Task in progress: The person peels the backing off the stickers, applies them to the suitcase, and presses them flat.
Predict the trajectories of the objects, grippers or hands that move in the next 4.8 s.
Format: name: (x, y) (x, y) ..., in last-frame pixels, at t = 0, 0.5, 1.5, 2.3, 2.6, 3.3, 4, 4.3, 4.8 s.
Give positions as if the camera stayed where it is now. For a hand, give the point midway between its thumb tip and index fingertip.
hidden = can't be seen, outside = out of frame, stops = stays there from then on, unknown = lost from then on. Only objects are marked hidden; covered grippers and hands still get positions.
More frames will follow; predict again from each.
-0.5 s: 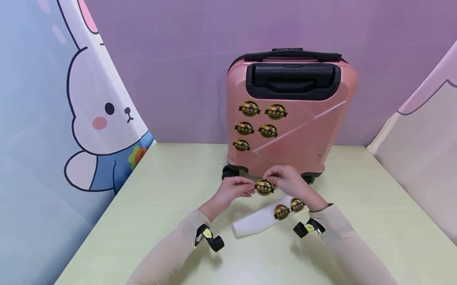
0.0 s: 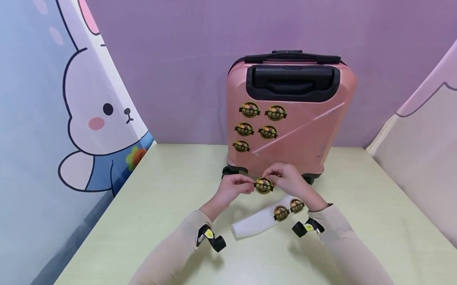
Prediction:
round black and gold sticker: (264, 186) (264, 177) (264, 163) (264, 154) stops
left hand: (252, 184) (252, 176) (252, 162) (252, 159) (252, 158) (253, 159) (251, 159) (250, 158) (246, 157)
right hand: (264, 178) (265, 170) (275, 154) (275, 149) (274, 149) (273, 152) (276, 153) (273, 154) (267, 157)

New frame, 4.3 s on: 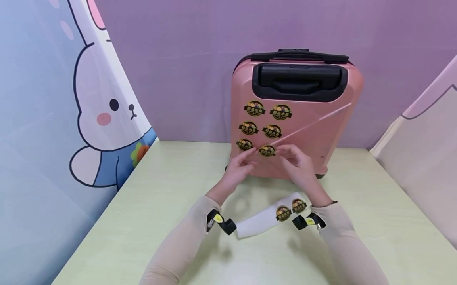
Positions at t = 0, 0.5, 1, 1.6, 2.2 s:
right hand: (277, 154) (271, 156) (269, 151) (264, 150) (263, 153)

